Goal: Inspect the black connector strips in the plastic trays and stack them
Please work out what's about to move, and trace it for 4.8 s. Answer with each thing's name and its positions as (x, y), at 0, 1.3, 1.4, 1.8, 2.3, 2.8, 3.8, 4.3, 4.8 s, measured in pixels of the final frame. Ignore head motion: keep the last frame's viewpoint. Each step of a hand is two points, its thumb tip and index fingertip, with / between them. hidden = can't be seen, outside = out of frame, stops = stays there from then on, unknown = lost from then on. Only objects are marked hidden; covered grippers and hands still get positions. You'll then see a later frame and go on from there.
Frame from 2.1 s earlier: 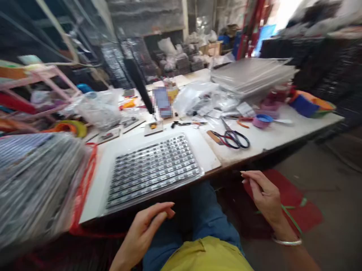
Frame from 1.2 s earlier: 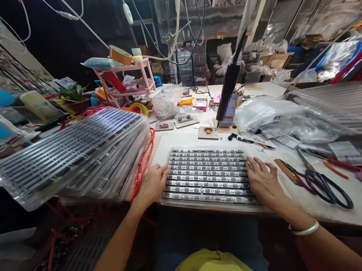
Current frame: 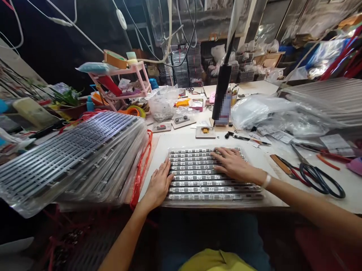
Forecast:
clear ribbed plastic tray lid: (210, 174) (214, 168) (212, 166) (261, 153) (258, 142) (254, 140) (267, 146) (262, 147) (258, 144)
left hand: (172, 175)/(171, 162) (157, 167)/(163, 159) unknown
right hand: (214, 168)/(210, 156) (256, 162)/(254, 149) (261, 161)/(257, 150) (289, 171)/(279, 161) (291, 177)/(282, 164) (287, 174)/(281, 163) (290, 176)/(286, 167) (291, 176)/(285, 165) (291, 176)/(284, 164)

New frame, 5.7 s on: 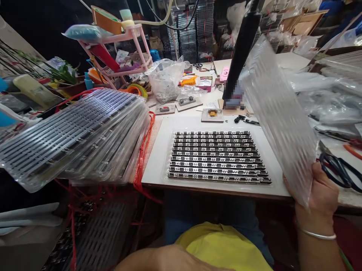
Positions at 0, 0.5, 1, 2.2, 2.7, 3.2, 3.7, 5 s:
plastic tray of black connector strips: (216, 156) (216, 156) (216, 156) (216, 156) (216, 156) (211, 155) (219, 186) (215, 165)
clear ribbed plastic tray lid: (278, 119) (272, 117) (344, 128) (245, 160) (218, 155) (210, 154) (219, 185) hidden
right hand: (315, 165)/(307, 151) (313, 164)/(305, 151) outside (311, 161)/(305, 145) (267, 147)/(263, 142) (258, 152)/(247, 139) (284, 196)/(269, 171) (261, 170)/(260, 154)

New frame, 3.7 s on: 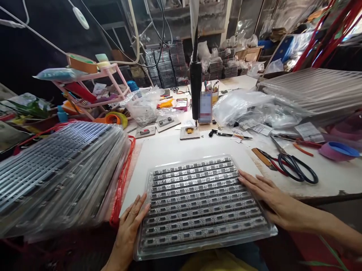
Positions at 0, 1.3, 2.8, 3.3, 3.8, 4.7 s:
plastic tray of black connector strips: (199, 205) (194, 182) (192, 174) stops
clear ribbed plastic tray lid: hidden (194, 181) (100, 114) (81, 135) (63, 157) (63, 157)
left hand: (144, 222)/(150, 206) (150, 185)/(147, 177) (76, 191)/(81, 193) unknown
right hand: (258, 202)/(240, 180) (234, 180)/(232, 164) (243, 159)/(239, 147) (239, 168)/(233, 164) (228, 197)/(221, 178) (231, 192)/(231, 172)

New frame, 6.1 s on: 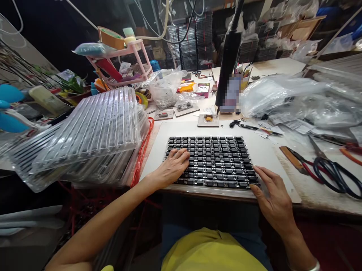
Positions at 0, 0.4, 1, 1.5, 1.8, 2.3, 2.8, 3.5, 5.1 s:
plastic tray of black connector strips: (209, 161) (210, 162) (209, 162) (210, 162) (210, 164) (208, 165) (207, 164) (202, 161) (202, 161)
left hand: (182, 164)/(187, 167) (169, 162)/(180, 163) (185, 165)/(188, 168) (165, 155)/(171, 157) (150, 177)/(151, 178) (143, 192)/(145, 191) (146, 200)/(146, 205) (170, 174)/(174, 165) unknown
right hand: (252, 185)/(255, 166) (252, 185)/(256, 166) (255, 185)/(256, 167) (255, 185)/(257, 168) (255, 186)/(256, 168) (255, 186)/(256, 168) (256, 185)/(256, 169) (264, 178)/(262, 166) (314, 166)/(321, 159)

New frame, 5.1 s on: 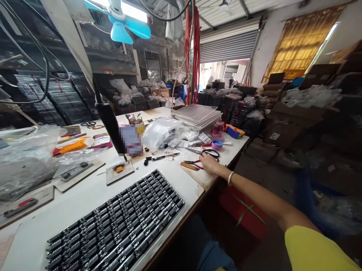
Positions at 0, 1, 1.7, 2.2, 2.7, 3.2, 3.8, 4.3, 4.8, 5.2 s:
red-handled pliers: (194, 163) hidden hidden hidden (127, 234) (141, 239) (179, 214) (184, 178) stops
small black connector piece: hidden hidden hidden hidden hidden (116, 267) (151, 249) (153, 237) (145, 256) (140, 265)
thin metal screwdriver: hidden hidden hidden hidden hidden hidden hidden hidden (197, 147) (181, 211)

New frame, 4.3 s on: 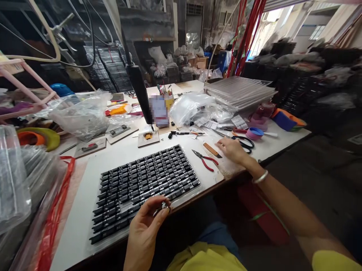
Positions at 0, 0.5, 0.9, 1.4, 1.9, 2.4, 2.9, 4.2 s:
small black connector piece: (164, 205) (156, 217) (151, 222) (155, 235) (160, 230) (163, 234) (161, 235) (164, 232)
thin metal screwdriver: hidden (228, 130) (194, 194) (177, 225) (178, 221) (183, 219) (178, 221) (184, 224)
left hand: (166, 209)/(164, 202) (163, 217)/(154, 211) (158, 224)/(150, 218) (160, 239)/(156, 228) (164, 234)/(159, 221) (169, 235)/(161, 232) (167, 236)/(160, 232) (169, 235)/(164, 228)
right hand: (217, 146)/(218, 148) (221, 128)/(233, 131) (204, 191)/(193, 186) (182, 227)/(183, 231) (186, 221)/(182, 218) (192, 209)/(187, 212) (190, 227)/(176, 219) (196, 223)/(185, 220)

